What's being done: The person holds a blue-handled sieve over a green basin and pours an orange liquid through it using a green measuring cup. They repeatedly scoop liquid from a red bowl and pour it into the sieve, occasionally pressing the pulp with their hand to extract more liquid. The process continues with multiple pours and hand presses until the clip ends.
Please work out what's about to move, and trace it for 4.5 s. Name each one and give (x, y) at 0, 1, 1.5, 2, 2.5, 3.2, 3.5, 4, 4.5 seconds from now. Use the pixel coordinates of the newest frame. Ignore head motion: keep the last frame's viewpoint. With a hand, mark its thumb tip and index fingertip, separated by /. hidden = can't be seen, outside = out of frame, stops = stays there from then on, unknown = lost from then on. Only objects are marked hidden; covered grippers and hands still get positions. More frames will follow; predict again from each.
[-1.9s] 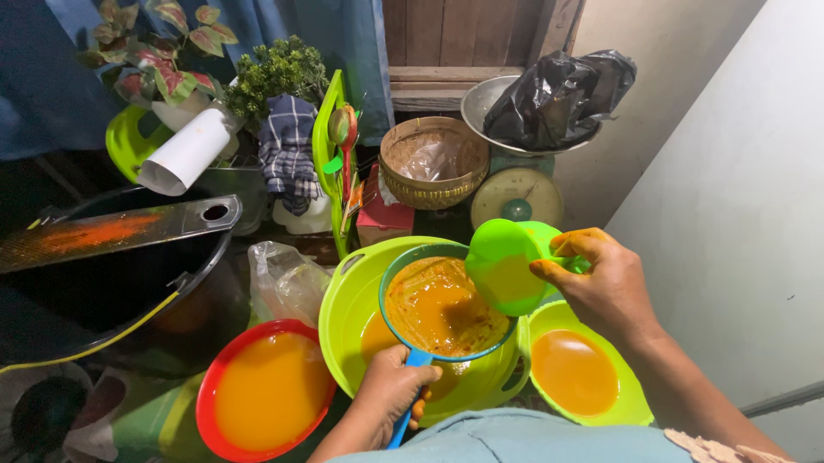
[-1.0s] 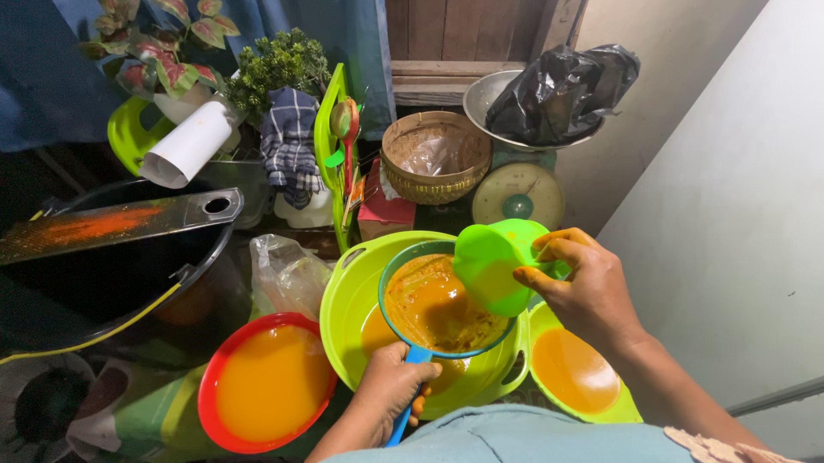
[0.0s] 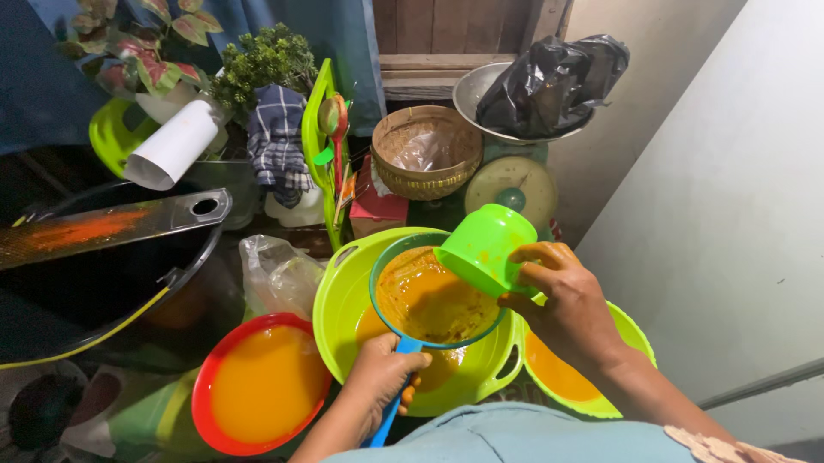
blue-handled sieve: (436, 292) (447, 286) (452, 284) (458, 291) (457, 287) (454, 286) (451, 283) stops
green measuring cup: (489, 250) (594, 352) (575, 349) (607, 295) (556, 254) (527, 245) (519, 241) (510, 232) (506, 231)
left hand: (428, 357)/(422, 360) (412, 338)/(401, 339) (416, 333)/(409, 334) (418, 337)/(409, 339) (420, 338)/(412, 338) (415, 337)/(407, 337) (414, 337)/(405, 336) stops
right hand: (502, 300)/(521, 288) (582, 368)/(599, 366) (594, 360)/(601, 371) (637, 324)/(639, 331) (585, 290)/(598, 285) (547, 283)/(561, 283) (537, 280)/(552, 279) (526, 271)/(544, 269) (521, 269)/(541, 265)

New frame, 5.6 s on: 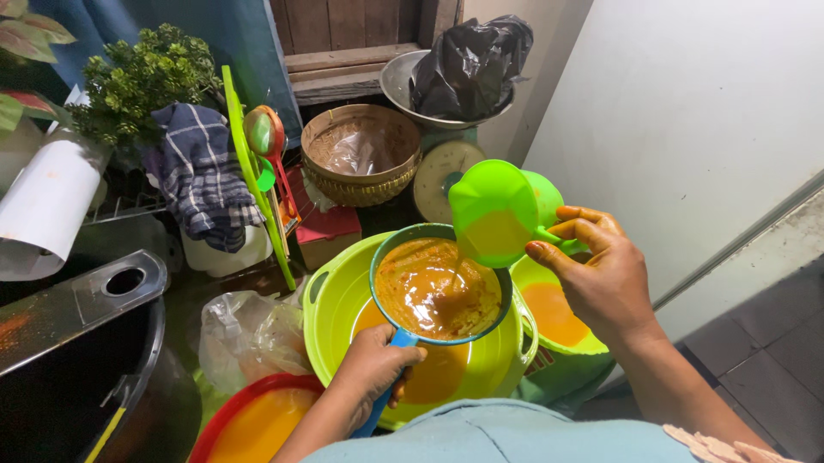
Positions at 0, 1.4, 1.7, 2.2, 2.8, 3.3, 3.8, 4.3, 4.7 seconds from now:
green measuring cup: (502, 213) (487, 210) (488, 211) (484, 214) (491, 215) (559, 240) (576, 302) (552, 301) (562, 291)
right hand: (533, 248)/(543, 238) (515, 250)/(529, 237) (513, 253)/(530, 239) (507, 260)/(524, 243) (509, 272)/(525, 255) (584, 260)/(587, 264) (573, 319)/(588, 311) (559, 324)/(575, 323) (587, 304)/(591, 310)

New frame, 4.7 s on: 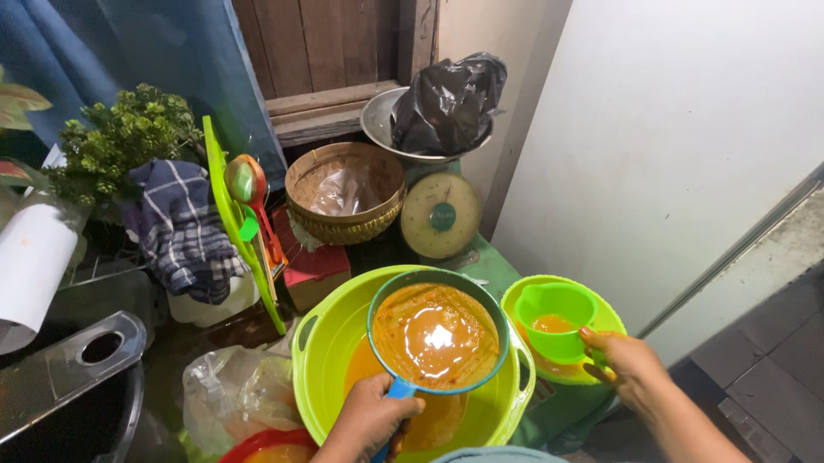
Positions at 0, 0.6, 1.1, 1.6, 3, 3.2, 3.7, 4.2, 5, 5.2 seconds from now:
green measuring cup: (556, 320) (554, 264) (532, 273) (534, 278) (532, 277) (532, 276) (529, 280) (521, 280) (575, 319) (570, 332)
right hand: (583, 332)/(587, 338) (591, 307)/(592, 298) (562, 319)/(572, 310) (560, 324)/(571, 315) (554, 331)/(567, 314) (554, 332)/(565, 315) (550, 337)/(560, 320) (543, 343)/(552, 328) (579, 347)/(592, 338) (575, 359)/(585, 347)

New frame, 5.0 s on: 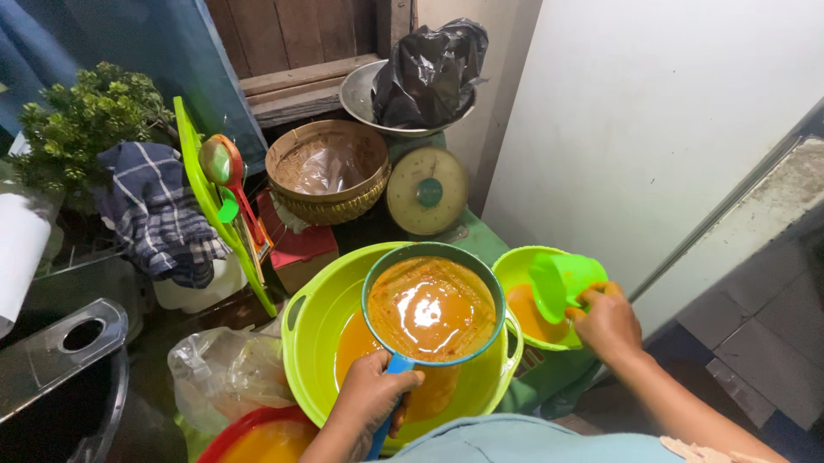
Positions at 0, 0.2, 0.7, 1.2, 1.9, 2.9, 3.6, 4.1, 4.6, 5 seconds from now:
blue-handled sieve: (433, 305) (431, 305) (427, 307) (424, 308) (433, 307) (433, 305) (433, 305) (435, 308) (438, 314) (443, 319)
green measuring cup: (565, 284) (560, 297) (536, 298) (541, 271) (520, 244) (511, 247) (553, 283) (536, 295) stops
left hand: (419, 375)/(410, 378) (418, 375)/(408, 377) (414, 378)/(405, 379) (412, 377)/(402, 381) (421, 377)/(410, 379) (421, 375)/(412, 378) (420, 374)/(411, 377) (421, 378)/(411, 380) (427, 385)/(418, 385) (426, 390)/(420, 388)
right hand: (569, 311)/(581, 302) (565, 323)/(575, 311) (541, 323)/(554, 315) (566, 294)/(569, 297) (547, 291)/(560, 277) (539, 307)/(544, 292) (573, 289)/(571, 297) (566, 303)/(584, 299) (454, 320)/(444, 308) (442, 362)/(440, 364)

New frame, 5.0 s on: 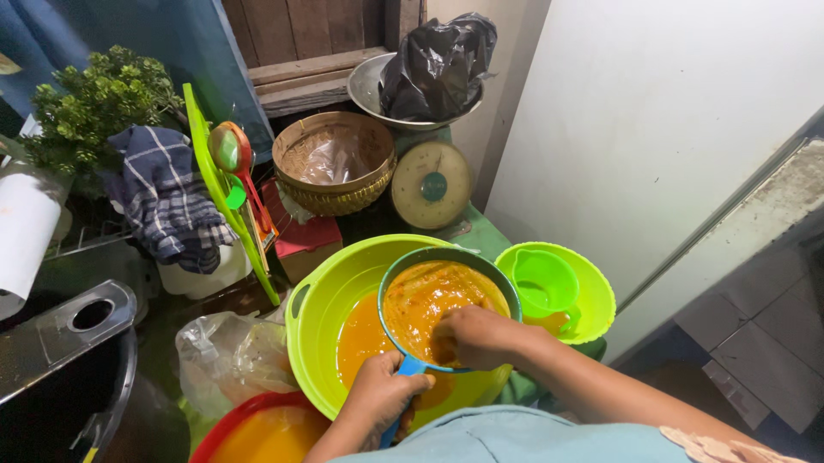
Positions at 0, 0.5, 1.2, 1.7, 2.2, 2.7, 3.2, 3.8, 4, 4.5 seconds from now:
right hand: (446, 353)/(443, 356) (447, 346)/(432, 319) (449, 337)/(433, 320) (463, 314)/(441, 299) (472, 335)/(451, 333) (446, 343)/(436, 342) (449, 343)/(426, 332) (453, 341)/(425, 328) (468, 338)/(443, 341) (467, 341)/(438, 339)

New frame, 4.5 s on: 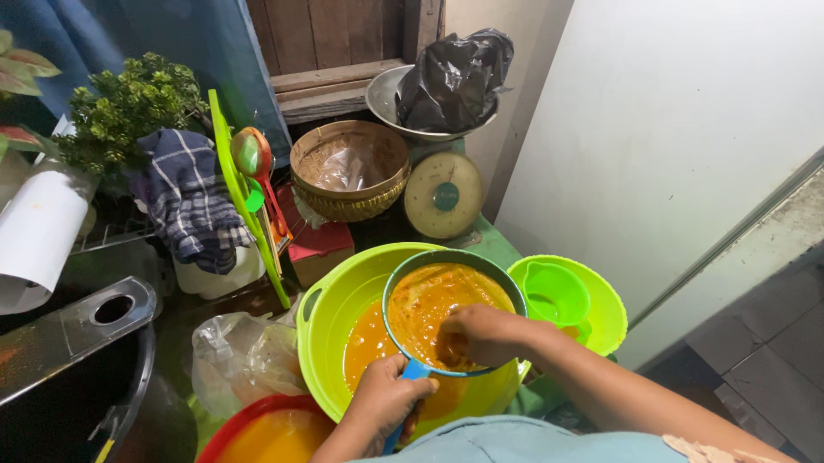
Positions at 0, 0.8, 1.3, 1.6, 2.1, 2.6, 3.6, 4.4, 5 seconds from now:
green measuring cup: (555, 297) (555, 297) (550, 298) (552, 299) (555, 303) (565, 309) (511, 249) (478, 271) (549, 244)
right hand: (475, 351)/(447, 347) (473, 321)/(458, 314) (571, 300)/(585, 291) (565, 316)/(580, 320) (573, 304)/(584, 296) (566, 328)/(564, 298) (542, 285)/(552, 239) (515, 323)/(483, 286) (574, 278)/(589, 243)

